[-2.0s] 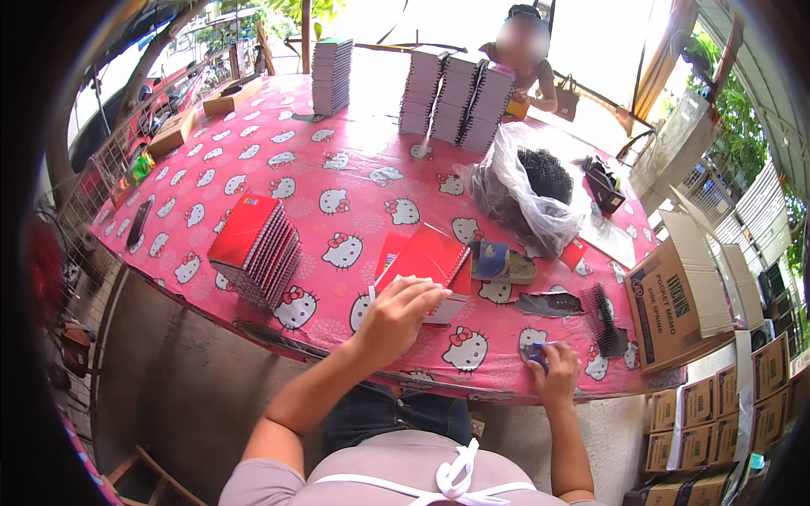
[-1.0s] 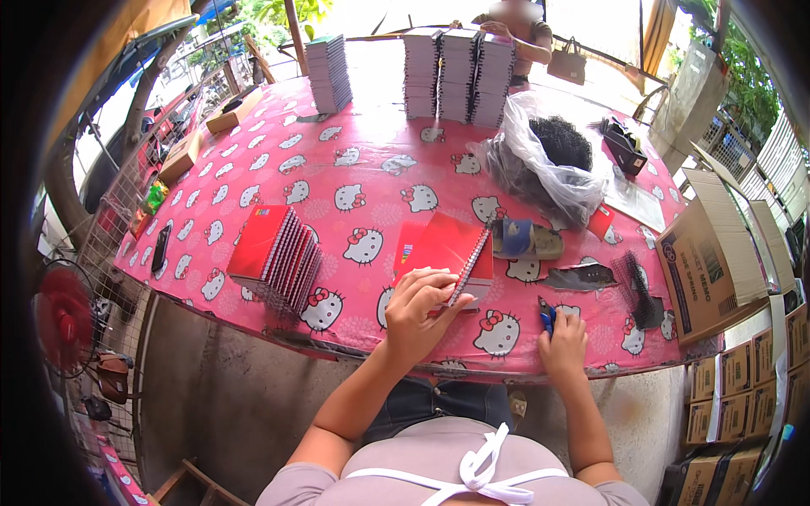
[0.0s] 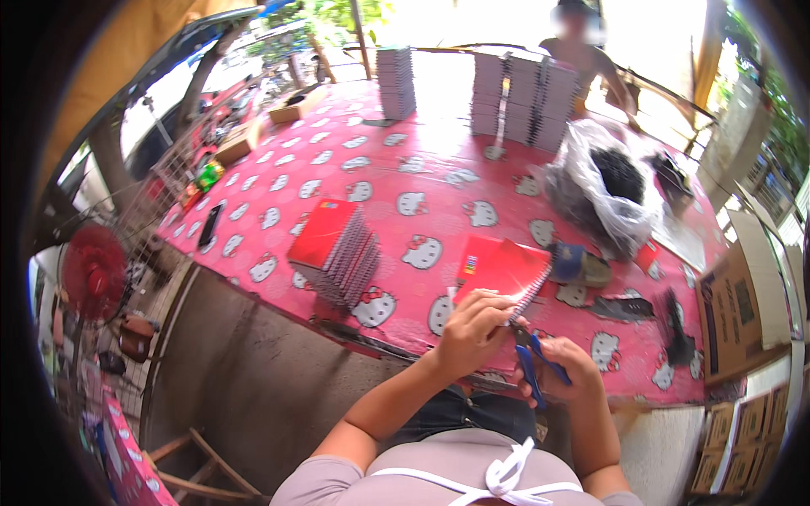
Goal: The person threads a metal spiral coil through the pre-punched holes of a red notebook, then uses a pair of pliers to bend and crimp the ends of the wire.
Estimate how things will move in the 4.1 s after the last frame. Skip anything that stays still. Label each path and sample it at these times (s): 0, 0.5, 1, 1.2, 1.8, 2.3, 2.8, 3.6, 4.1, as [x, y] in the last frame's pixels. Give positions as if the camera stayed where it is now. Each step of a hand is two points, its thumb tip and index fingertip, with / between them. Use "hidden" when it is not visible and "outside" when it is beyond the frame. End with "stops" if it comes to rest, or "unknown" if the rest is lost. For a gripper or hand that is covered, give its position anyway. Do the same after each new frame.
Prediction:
blue-handled pliers: [530, 354] [587, 336] [585, 343] stops
red notebook: [509, 275] [321, 225] [319, 234] stops
red notebook: [476, 259] [476, 259] [476, 259] [476, 259] [504, 264] [522, 265] [522, 266] [511, 268] [514, 273]
black spiral coil: hidden hidden hidden hidden [595, 279] [581, 266] [580, 254] [560, 254] [564, 265]
left hand: [514, 320]/[509, 312] [285, 229]/[285, 238] [298, 221]/[284, 211] [492, 202]/[492, 187] [515, 245]/[513, 235] [523, 242]/[528, 234] [543, 249]/[531, 239] [532, 257]/[529, 243] [530, 266]/[531, 252]
right hand: [546, 345]/[517, 353] [584, 346]/[601, 324] [646, 319]/[657, 318] [660, 313]/[667, 313] [612, 294]/[614, 280] [591, 286]/[593, 268] [568, 260]/[569, 238] [543, 254]/[555, 247] [596, 235]/[594, 230]

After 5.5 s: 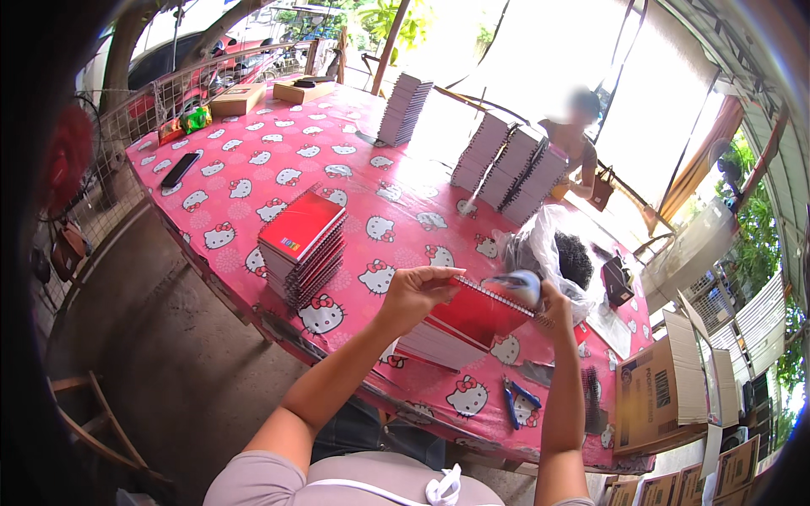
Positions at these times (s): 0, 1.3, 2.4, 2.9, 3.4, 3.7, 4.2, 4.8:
blue-handled pliers: [515, 397] [483, 381] [499, 404] stops
blue slide sandal: [516, 290] [515, 347] stops
red notebook: [478, 311] [466, 308] [279, 202] [305, 231] [303, 223] stops
red notebook: hidden [475, 304] [475, 304] [475, 304] [464, 319] [494, 317] [504, 323] [489, 322]
black spiral coil: [495, 296] [485, 320] [296, 200] [322, 236] stops
black spiral coil: hidden hidden hidden hidden [516, 347] [528, 335] [533, 331] [525, 325]
left hand: [454, 292]/[460, 269] [458, 351]/[466, 341] [290, 103]/[285, 129] [343, 208]/[343, 209] [474, 310]/[472, 302] [488, 303]/[487, 294] [491, 313]/[492, 302] [483, 315]/[493, 294]
right hand: [530, 303]/[539, 292] [473, 394]/[494, 369] [522, 394]/[541, 378] [586, 392]/[590, 393] [530, 349]/[534, 334] [523, 338]/[529, 325] [520, 336]/[523, 319] [510, 323]/[519, 315]

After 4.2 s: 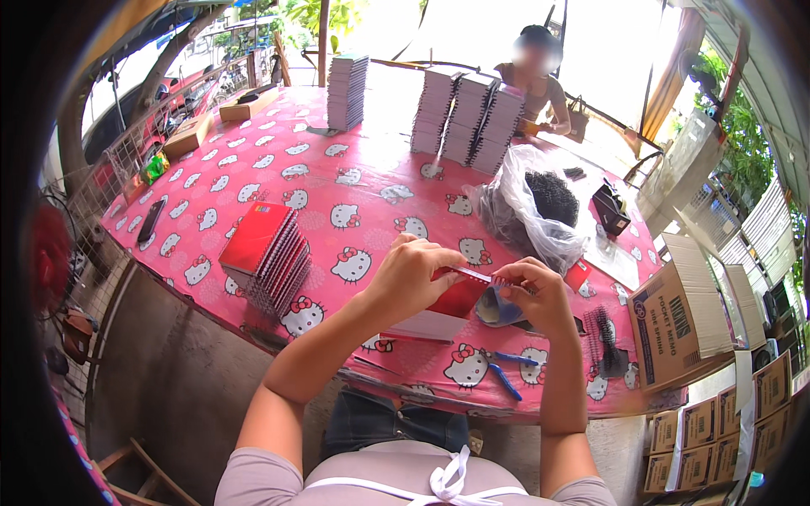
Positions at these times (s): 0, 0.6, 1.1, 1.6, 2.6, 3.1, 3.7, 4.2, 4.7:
blue slide sandal: [502, 306] [502, 306] [502, 306] [533, 291] [493, 316] [493, 316] [493, 316] [515, 304] [531, 244]
red notebook: [453, 291] [441, 293] [432, 298] [440, 293] [438, 294] [432, 296] [436, 297] [449, 293] [446, 288]
black spiral coil: [514, 286] [498, 283] [493, 286] [503, 285] [499, 284] [495, 280] [492, 276] [516, 297] [499, 280]
left hand: [461, 277]/[460, 265] [455, 280]/[458, 256] [453, 283]/[454, 268] [466, 280]/[461, 261] [460, 278]/[458, 263] [458, 276]/[458, 265] [457, 275]/[458, 264] [466, 281]/[457, 260] [462, 275]/[445, 255]
right hand: [501, 294]/[499, 275] [484, 283]/[493, 272] [479, 279]/[487, 275] [533, 312]/[539, 287] [531, 272]/[536, 254] [486, 274]/[486, 262] [491, 273]/[484, 260] [509, 315]/[521, 294] [513, 269]/[508, 251]

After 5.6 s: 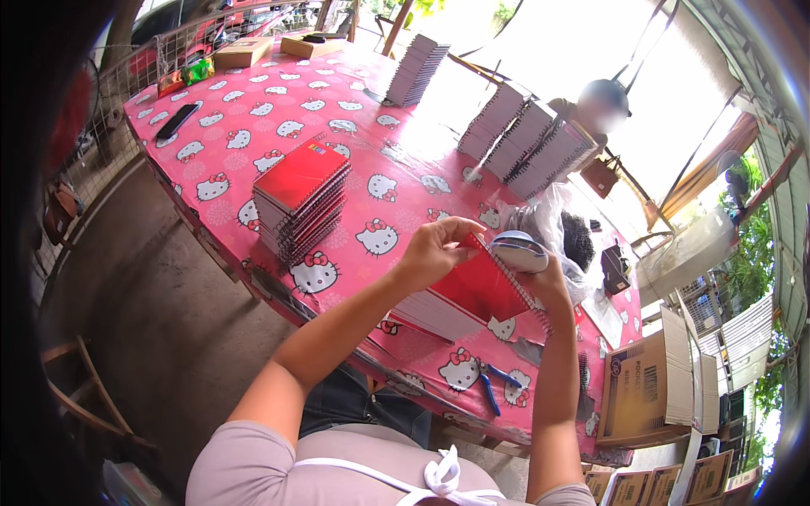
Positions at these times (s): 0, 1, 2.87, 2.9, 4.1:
blue slide sandal: [519, 252] [546, 295] [520, 330] stops
red notebook: [483, 283] [488, 292] [306, 171] stops
black spiral coil: [516, 286] [516, 285] [329, 183] stops
left hand: [476, 250]/[484, 228] [479, 263]/[479, 253] [411, 239]/[430, 192] [470, 307]/[502, 247] unknown
right hand: [510, 272]/[511, 247] [537, 319]/[554, 309] [512, 376]/[533, 370] [510, 376]/[532, 369] [550, 370]/[566, 370]

